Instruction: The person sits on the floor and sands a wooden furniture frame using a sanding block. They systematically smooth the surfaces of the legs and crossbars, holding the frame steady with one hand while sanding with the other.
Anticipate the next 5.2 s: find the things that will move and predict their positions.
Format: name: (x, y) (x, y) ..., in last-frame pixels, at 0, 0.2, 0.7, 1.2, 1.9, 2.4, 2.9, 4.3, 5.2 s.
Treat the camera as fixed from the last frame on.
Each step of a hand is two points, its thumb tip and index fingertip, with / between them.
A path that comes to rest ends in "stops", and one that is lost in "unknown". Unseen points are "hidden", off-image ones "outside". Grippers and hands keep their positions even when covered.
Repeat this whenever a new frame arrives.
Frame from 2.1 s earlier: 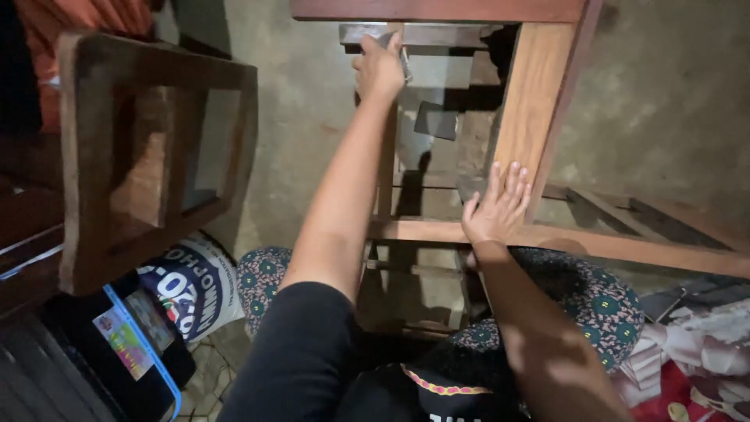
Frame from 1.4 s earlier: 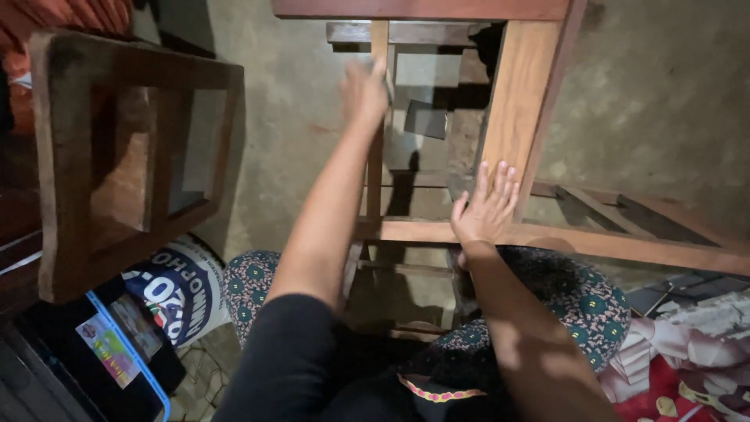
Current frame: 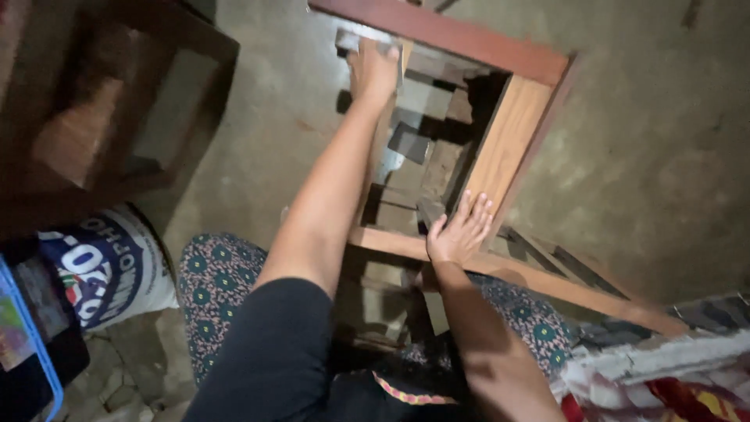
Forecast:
dark sanding block: (384, 56) (377, 112) (369, 127) (359, 201) (364, 188) (393, 86) (390, 66) (346, 205) (393, 205)
light wooden chair frame: (495, 164) (497, 167) (497, 166) (496, 164) (496, 163) (499, 165) (497, 165) (491, 174) (487, 184)
left hand: (392, 51)/(374, 37) (386, 98)/(366, 92) (383, 114)/(361, 108) (369, 192)/(350, 179) (374, 176)/(357, 164) (399, 69)/(378, 66) (396, 51)/(374, 42) (348, 197)/(334, 182) (340, 186)/(332, 181)
right hand: (444, 218)/(470, 190) (442, 217)/(468, 191) (442, 216)/(466, 191) (445, 219)/(467, 191) (444, 220)/(467, 193) (444, 218)/(469, 191) (445, 217)/(467, 192) (439, 212)/(467, 190) (375, 204)/(399, 193)

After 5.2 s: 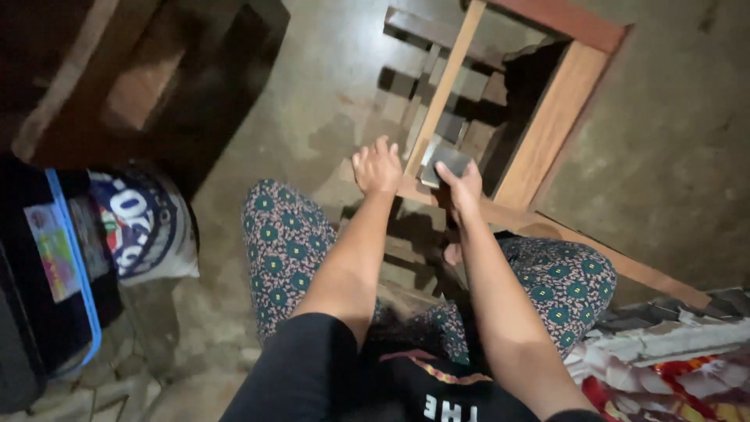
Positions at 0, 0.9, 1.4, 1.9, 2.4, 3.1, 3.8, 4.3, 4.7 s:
dark sanding block: (448, 163) (425, 154) (475, 53) (471, 85) (440, 145) (436, 139) (442, 135) (488, 44) (431, 160)
light wooden chair frame: (541, 143) (539, 131) (551, 118) (548, 125) (540, 134) (541, 133) (543, 133) (560, 116) (548, 147)
left hand: (395, 144)/(386, 141) (388, 149)/(384, 153) (386, 154)/(385, 158) (388, 156)/(386, 160) (391, 158)/(387, 162) (391, 157)/(388, 162) (394, 158)/(389, 162) (394, 155)/(391, 156) (403, 155)/(398, 155)
right hand: (432, 160)/(452, 153) (410, 156)/(434, 143) (464, 51)/(491, 44) (456, 79)/(487, 68) (427, 147)/(456, 137) (423, 141)/(446, 130) (425, 135)/(445, 125) (475, 40)/(516, 37) (423, 158)/(444, 146)

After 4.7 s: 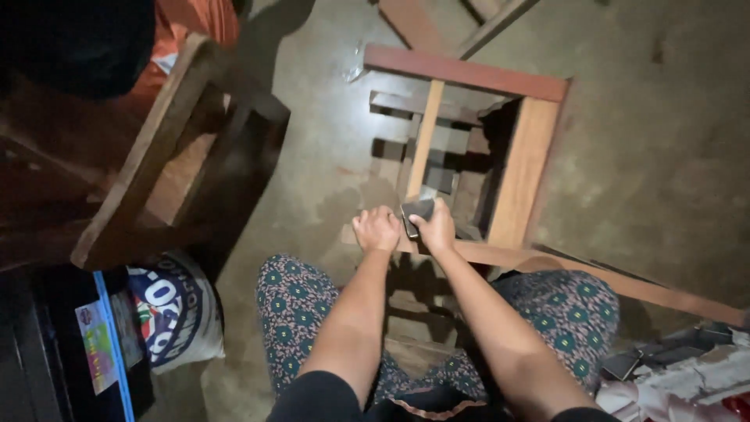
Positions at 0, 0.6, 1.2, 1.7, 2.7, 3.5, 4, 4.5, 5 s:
dark sanding block: (418, 215) (452, 230) (438, 259) (422, 254) (387, 258) (435, 224) (438, 186) (431, 218) (432, 206)
light wooden chair frame: (520, 188) (505, 192) (510, 189) (495, 184) (446, 182) (444, 171) (442, 162) (436, 179) (436, 170)
left hand: (393, 214)/(389, 214) (454, 230)/(445, 221) (441, 260)/(437, 249) (427, 257)/(426, 243) (389, 260)/(388, 248) (449, 238)/(439, 213) (468, 214)/(444, 178) (446, 239)/(438, 209) (448, 231)/(448, 200)
right hand: (411, 214)/(428, 200) (457, 230)/(466, 220) (508, 225)/(523, 217) (491, 227)/(496, 217) (453, 222)/(453, 203) (477, 224)/(496, 205) (477, 226)/(487, 215) (476, 231)/(482, 217) (474, 229)/(479, 219)

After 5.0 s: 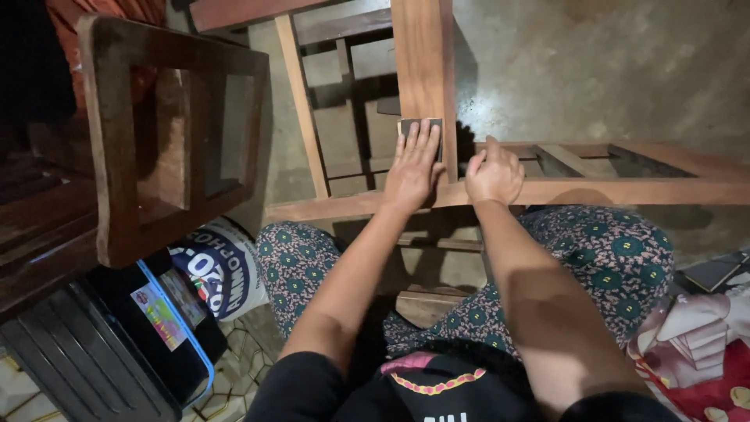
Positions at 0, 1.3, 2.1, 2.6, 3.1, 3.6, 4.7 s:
dark sanding block: (420, 138) (413, 61) (414, 52) (417, 167) (381, 152) (341, 167) (355, 181)
light wooden chair frame: (423, 88) (431, 93) (428, 98) (428, 93) (443, 94) (451, 87) (441, 111)
left hand: (444, 164)/(437, 127) (465, 94)/(429, 50) (458, 102)/(432, 44) (446, 208)/(430, 166) (385, 143)/(365, 144) (338, 158)/(325, 162) (356, 182)/(344, 167)
right hand: (482, 153)/(489, 139) (486, 154)/(489, 144) (482, 156)/(487, 149) (483, 152)/(488, 139) (470, 95)/(493, 84) (465, 89)/(490, 88) (504, 189)/(527, 147)

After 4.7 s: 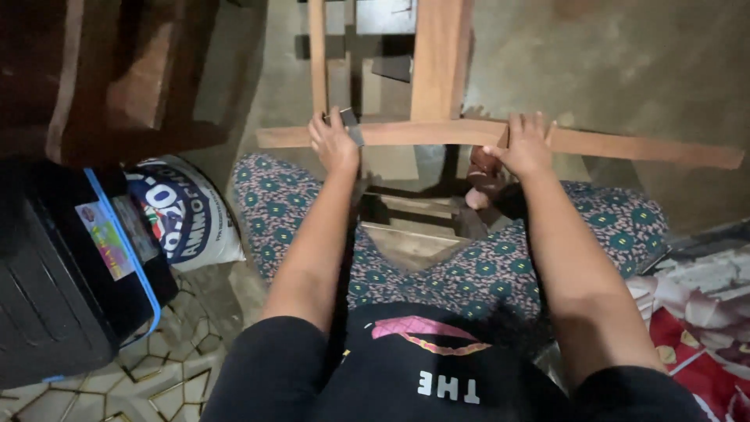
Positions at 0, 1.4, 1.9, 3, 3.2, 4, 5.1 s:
dark sanding block: (345, 127) (352, 104) (342, 100) (309, 93) (419, 120) (304, 83) (287, 82)
light wooden chair frame: (438, 64) (408, 30) (407, 36) (415, 37) (413, 37) (420, 6) (431, 12)
left hand: (345, 128)/(335, 110) (374, 113)/(339, 93) (363, 104)/(341, 85) (328, 98)/(306, 78) (432, 135)/(427, 109) (321, 85)/(309, 63) (294, 100)/(280, 66)
right hand: (485, 149)/(509, 113) (449, 120)/(472, 90) (451, 128)/(465, 104) (454, 130)/(467, 106) (452, 133)/(465, 109) (406, 111)/(434, 88) (414, 116)/(450, 101)

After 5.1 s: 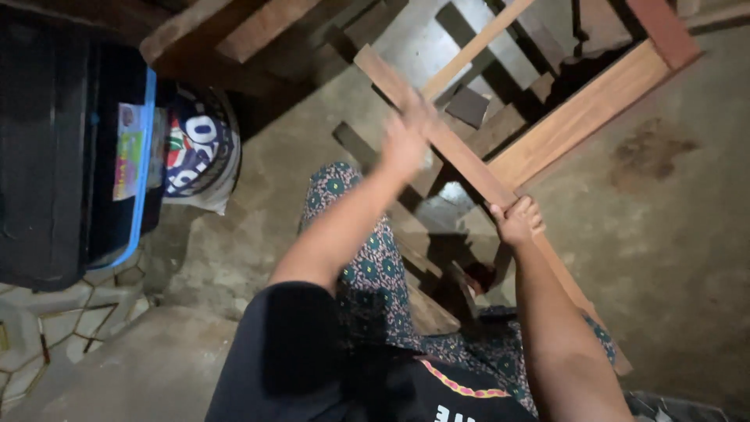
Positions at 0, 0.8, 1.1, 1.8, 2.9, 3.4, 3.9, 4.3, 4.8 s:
dark sanding block: (418, 115) (388, 79) (414, 112) (419, 110) (448, 152) (499, 207) (508, 212) (438, 151) (394, 105)
light wooden chair frame: (560, 132) (560, 128) (562, 128) (568, 127) (558, 127) (562, 131) (541, 147) (532, 156) (534, 155)
left hand: (412, 132)/(425, 99) (391, 99)/(391, 59) (416, 127)/(414, 100) (424, 127)/(433, 95) (447, 166)/(454, 144) (493, 224)/(509, 209) (505, 233)/(520, 212) (452, 177)/(459, 153) (406, 122)/(402, 96)
right hand: (492, 202)/(522, 206) (488, 200)/(519, 203) (489, 203)/(521, 200) (493, 203)/(522, 202) (492, 213)/(519, 200) (501, 226)/(526, 208) stops

